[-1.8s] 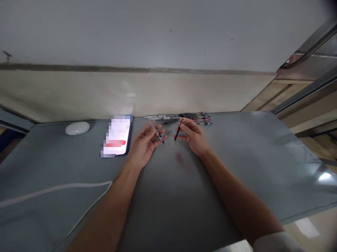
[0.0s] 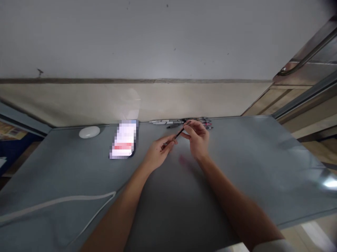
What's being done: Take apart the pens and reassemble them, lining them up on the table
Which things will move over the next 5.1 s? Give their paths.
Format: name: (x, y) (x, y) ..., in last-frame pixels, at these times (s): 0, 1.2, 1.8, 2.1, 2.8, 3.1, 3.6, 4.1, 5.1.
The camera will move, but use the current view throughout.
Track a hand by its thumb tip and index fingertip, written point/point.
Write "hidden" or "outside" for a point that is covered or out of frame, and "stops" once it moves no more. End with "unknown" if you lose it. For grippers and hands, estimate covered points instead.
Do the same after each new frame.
clear and black pen tip section: (166, 144) (160, 141) (160, 141) (159, 141) (165, 145) (167, 147) (164, 141) (158, 135) (160, 136)
thin black ink refill: (181, 132) (159, 124) (157, 123) (157, 123) (158, 126) (162, 126) (171, 124) (171, 127) (172, 131)
black pen barrel: (174, 126) (174, 126) (171, 125) (170, 125) (179, 133) (181, 134) (184, 127) (186, 119) (181, 124)
left hand: (176, 142)/(179, 139) (162, 135)/(163, 131) unknown
right hand: (186, 127)/(189, 124) (176, 128)/(172, 126) (172, 125)/(170, 127) (172, 126)/(168, 126) (181, 133)/(181, 127) (182, 135)/(183, 128) (186, 124)/(189, 120) (191, 118)/(196, 116) (184, 122)/(189, 118)

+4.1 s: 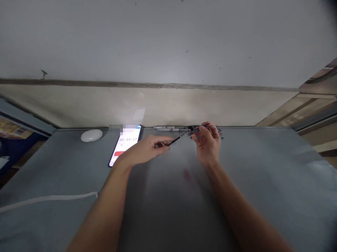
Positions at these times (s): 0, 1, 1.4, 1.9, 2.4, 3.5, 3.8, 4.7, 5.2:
clear and black pen tip section: (163, 146) (164, 147) (167, 149) (169, 152) (172, 156) (175, 149) (176, 148) (175, 147) (177, 158)
black pen barrel: (195, 130) (189, 135) (185, 138) (185, 138) (189, 143) (190, 140) (191, 138) (190, 138) (193, 143)
left hand: (170, 148)/(178, 143) (174, 149)/(181, 144) (176, 148)/(177, 154) (178, 147)/(176, 154) (181, 151)/(181, 162) (185, 149)/(184, 151) (185, 148)/(186, 150) (184, 147)/(184, 149) (185, 152)/(184, 161)
right hand: (201, 128)/(206, 126) (193, 133)/(198, 129) (188, 135)/(192, 132) (190, 134)/(194, 132) (194, 137)/(198, 135) (196, 133)/(199, 133) (196, 131)/(199, 132) (196, 131)/(199, 132) (199, 137)/(201, 135)

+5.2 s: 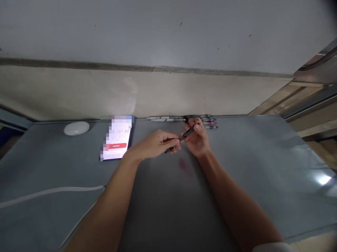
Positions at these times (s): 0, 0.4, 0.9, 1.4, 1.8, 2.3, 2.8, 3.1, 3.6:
clear and black pen tip section: (172, 148) (170, 136) (171, 145) (171, 144) (170, 140) (171, 148) (170, 144) (172, 149) (169, 146)
left hand: (180, 141)/(180, 151) (178, 136)/(179, 139) (180, 139)/(179, 145) (179, 139)/(178, 148) (179, 137)/(179, 143) (180, 140)/(179, 149) (179, 139)/(178, 147) (181, 142)/(180, 152) (178, 141)/(178, 147)

